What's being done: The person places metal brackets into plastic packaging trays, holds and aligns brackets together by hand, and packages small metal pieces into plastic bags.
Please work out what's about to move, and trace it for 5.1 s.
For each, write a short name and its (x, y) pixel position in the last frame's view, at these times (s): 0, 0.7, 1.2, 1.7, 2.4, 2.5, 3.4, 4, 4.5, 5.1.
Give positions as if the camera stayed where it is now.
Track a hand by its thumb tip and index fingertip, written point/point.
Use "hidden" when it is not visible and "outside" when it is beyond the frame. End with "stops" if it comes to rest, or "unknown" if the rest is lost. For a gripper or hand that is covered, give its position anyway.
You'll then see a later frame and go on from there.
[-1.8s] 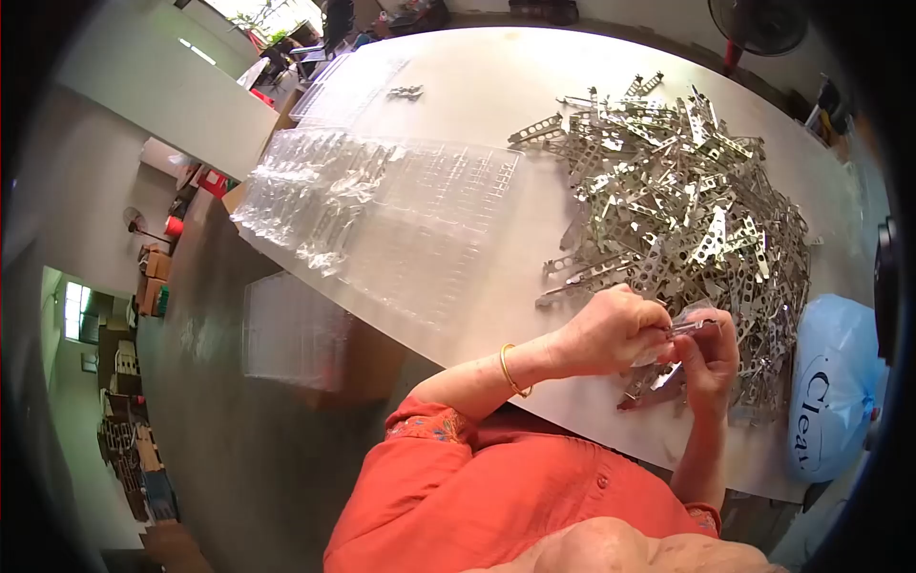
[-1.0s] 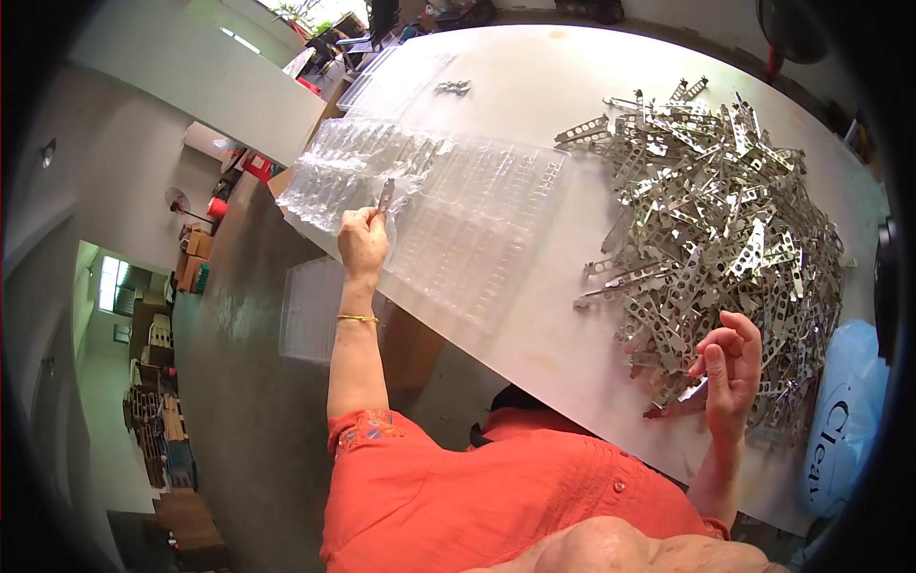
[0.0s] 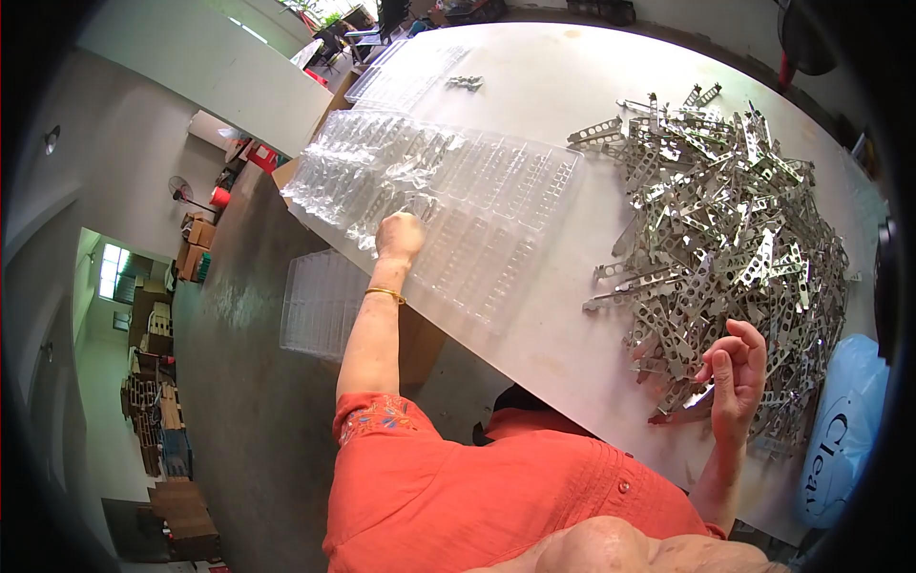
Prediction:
left hand: (421, 228)/(419, 226) (641, 317)/(613, 317) (597, 526)/(582, 479) (551, 552)/(559, 511) (630, 448)/(725, 467) (638, 433)/(775, 476) (775, 394)/(805, 481) (781, 394)/(787, 396) (726, 267)/(714, 265) (716, 328)/(714, 324)
right hand: (722, 352)/(734, 321) (726, 351)/(734, 324) (731, 352)/(738, 331) (729, 354)/(736, 331) (729, 353)/(737, 329) (729, 353)/(736, 329) (731, 354)/(739, 330) (733, 352)/(744, 329) (730, 354)/(736, 335) (761, 341)/(758, 314)

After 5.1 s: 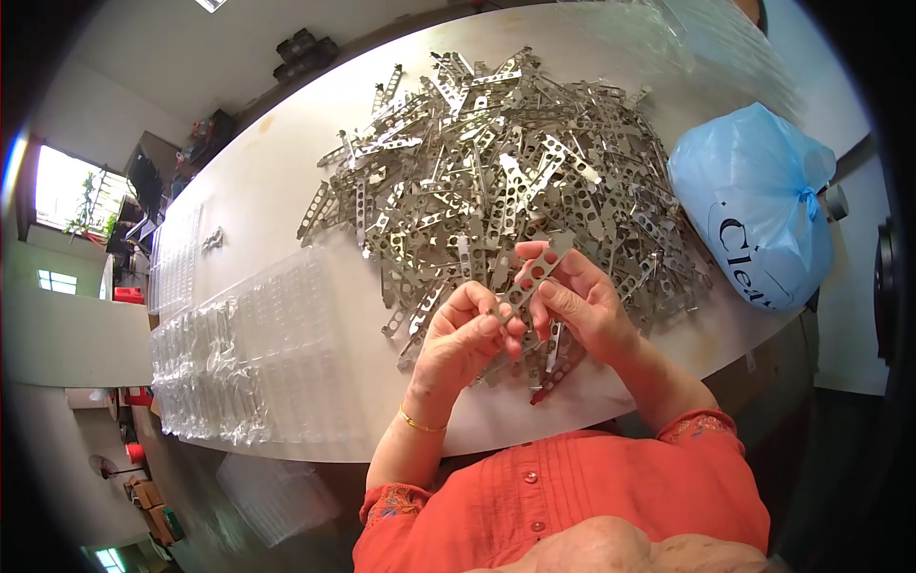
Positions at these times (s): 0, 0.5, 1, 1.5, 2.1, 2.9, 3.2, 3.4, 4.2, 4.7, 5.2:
perforated metal bracket: (532, 275) (539, 284) (521, 303) (524, 300) (521, 309) (525, 298) (543, 293) (551, 281) (545, 293) (555, 287) (548, 305)
perforated metal bracket: (464, 258) (464, 258) (464, 258) (464, 258) (464, 258) (464, 258) (464, 258) (464, 258) (461, 251) (529, 290) (525, 314)
left hand: (487, 317)/(485, 313) (517, 321)/(530, 317) (512, 319)/(517, 333) (511, 321)/(515, 336) (502, 319)/(512, 340) (518, 330)/(517, 336) (519, 330)/(518, 332) (475, 291)/(468, 296) (447, 281)/(451, 291) (498, 315)/(514, 328) (514, 316)/(519, 324)
right hand: (547, 283)/(527, 258) (551, 277)/(553, 272) (536, 289)/(533, 288) (535, 293)/(529, 291) (533, 294)/(528, 291) (532, 299)/(526, 291) (531, 303)/(527, 293) (540, 290)/(536, 283) (538, 299)/(527, 293) (542, 286)/(535, 277) (528, 303)/(530, 304)

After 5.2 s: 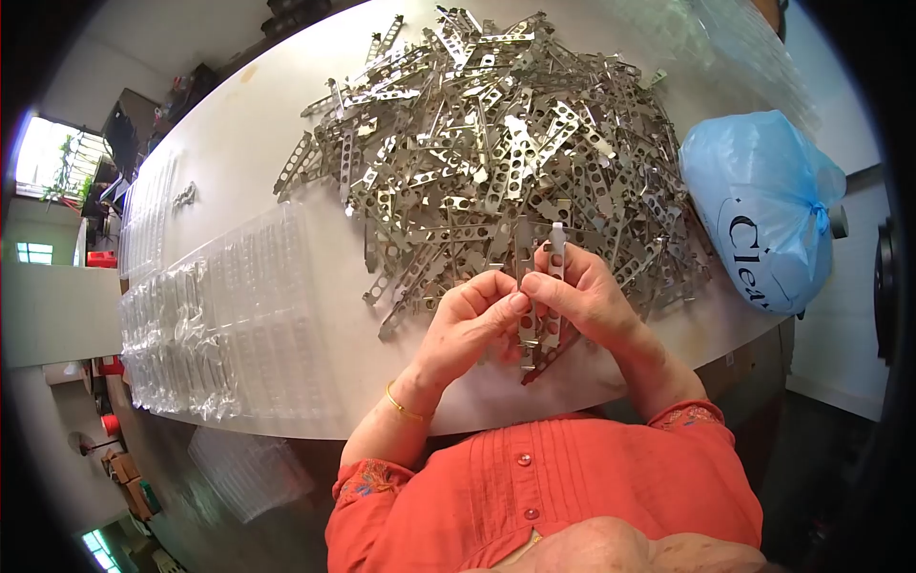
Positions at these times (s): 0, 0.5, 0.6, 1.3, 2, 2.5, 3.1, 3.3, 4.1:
perforated metal bracket: (525, 289) (519, 288) (519, 289) (518, 292) (520, 295) (501, 278) (499, 277) (503, 282) (518, 290)
left hand: (518, 292)/(521, 300) (502, 285)/(514, 300) (502, 286)/(513, 300) (502, 289)/(508, 303) (518, 299)/(515, 300) (489, 277)/(504, 286) (487, 274)/(498, 281) (489, 275)/(501, 285) (506, 281)/(516, 295)
right hand: (534, 279)/(535, 279) (534, 277)/(535, 282) (535, 277)/(535, 281) (530, 281)/(529, 284) (531, 283)/(528, 280) (556, 251)/(528, 280) (550, 272)/(547, 272) (548, 265)/(547, 264) unknown

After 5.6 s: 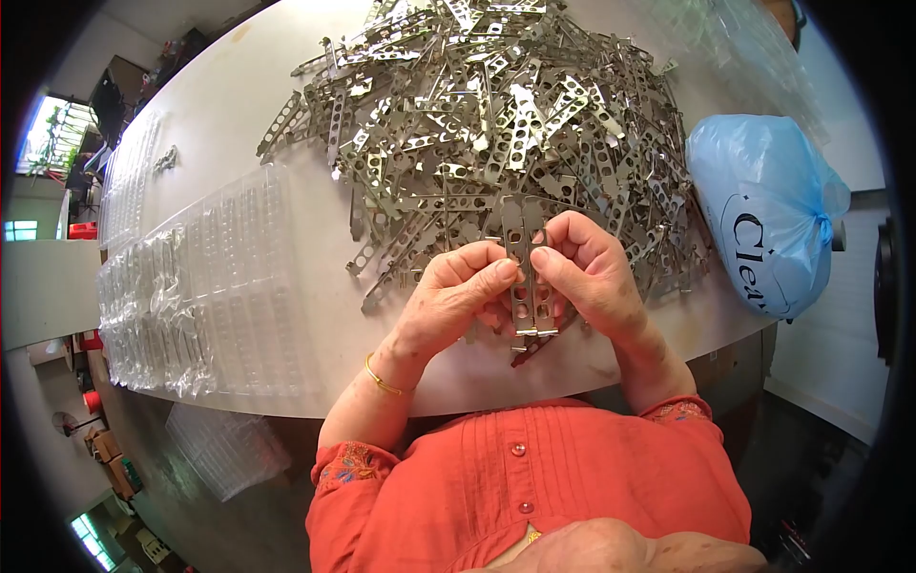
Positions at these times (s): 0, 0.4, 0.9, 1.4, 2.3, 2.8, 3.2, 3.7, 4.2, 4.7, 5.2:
perforated metal bracket: (540, 269) (540, 268) (526, 275) (537, 266) (537, 275) (536, 276) (537, 277) (556, 253) (550, 255) (553, 245) (527, 266)
perforated metal bracket: (518, 269) (518, 268) (518, 275) (522, 277) (514, 276) (514, 277) (515, 277) (520, 290) (520, 304) (505, 276) (507, 268)
left hand: (508, 260)/(517, 276) (507, 259)/(516, 275) (518, 276)/(527, 284) (522, 274)/(527, 279) (514, 274)/(506, 223) (517, 277)/(508, 226) (516, 275)/(509, 227) (522, 296)/(519, 246) (528, 304)/(520, 288) (511, 266)/(493, 253) (504, 266)/(492, 253)
right hand: (542, 253)/(543, 252) (541, 252)/(543, 250) (532, 259)/(522, 249) (541, 259)/(538, 251) (536, 256)/(539, 260) (535, 258)/(540, 263) (535, 259)/(541, 265) (559, 232)/(561, 237) (548, 249)/(554, 237) (555, 243)/(552, 234) (527, 266)/(533, 269)

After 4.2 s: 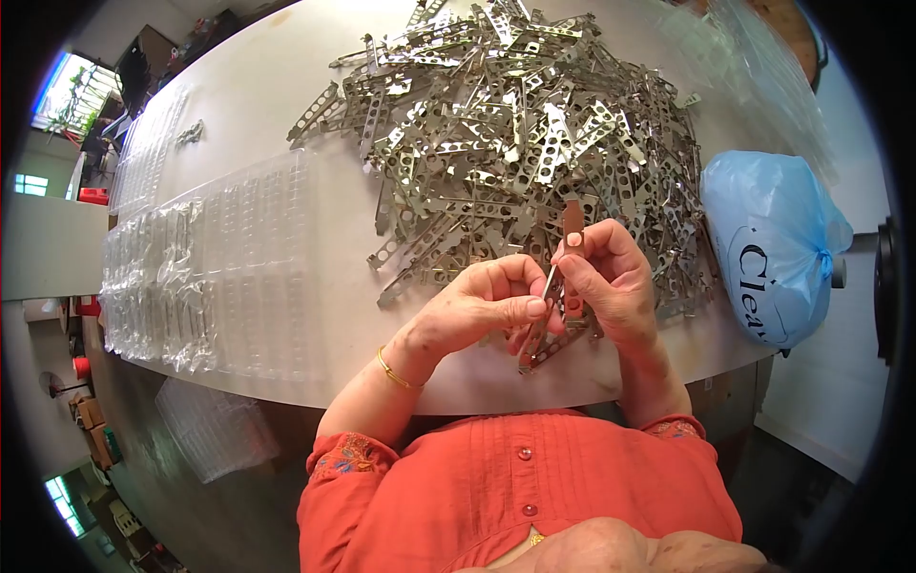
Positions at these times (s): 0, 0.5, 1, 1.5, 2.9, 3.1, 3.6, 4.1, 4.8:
perforated metal bracket: (572, 265) (577, 256) (549, 273) (550, 273) (544, 302) (543, 305) (538, 308) (541, 343) (561, 282)
perforated metal bracket: (541, 308) (528, 281) (530, 273) (533, 273) (538, 305) (536, 307) (534, 309) (536, 345) (558, 283)
left hand: (549, 308)/(542, 293) (536, 272)/(519, 258) (528, 271)/(518, 258) (532, 273)/(522, 251) (533, 294)/(538, 283) (536, 294)/(543, 290) (529, 301)/(540, 297) (541, 335)/(556, 325) (547, 303)/(552, 289)
right hand: (572, 259)/(578, 248) (579, 253)/(577, 246) (550, 273)/(555, 278) (552, 272)/(551, 273) (545, 314)/(541, 222) (538, 320)/(536, 228) (536, 328)/(538, 233) (555, 326)/(555, 299) (548, 297)/(568, 278)

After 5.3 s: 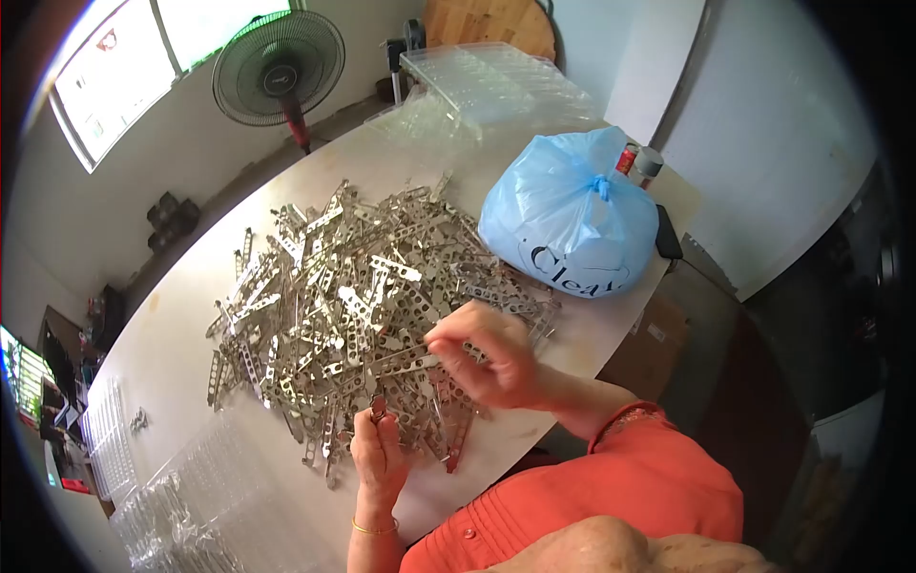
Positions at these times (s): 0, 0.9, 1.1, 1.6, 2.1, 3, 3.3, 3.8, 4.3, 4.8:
perforated metal bracket: (379, 414) (381, 410) (382, 409) (389, 409) (385, 409) (367, 408) (368, 412) (349, 409) (322, 412) (346, 417)
perforated metal bracket: (376, 415) (378, 412) (380, 411) (386, 410) (382, 411) (365, 410) (367, 414) (348, 410) (322, 413) (345, 419)
small clear plastic bag: hidden hidden hidden hidden (594, 164) (426, 378) (399, 402) (374, 378) (339, 381) (356, 388)
left hand: (389, 418)/(391, 419) (390, 417)/(390, 420) (391, 416)/(391, 418) (397, 417)/(395, 415) (394, 418)/(394, 415) (376, 420)/(390, 410) (390, 419)/(392, 416) (368, 410)/(372, 412) (342, 414)/(344, 416) (360, 413)/(359, 416)
right hand: (441, 347)/(439, 340) (592, 163)/(596, 162) (606, 157)/(599, 151) (603, 161)/(595, 157) (602, 167)/(596, 162) (443, 309)/(443, 304) (399, 350)/(395, 343) (429, 445)/(344, 544) (382, 530)/(311, 500) (351, 328)/(350, 324)

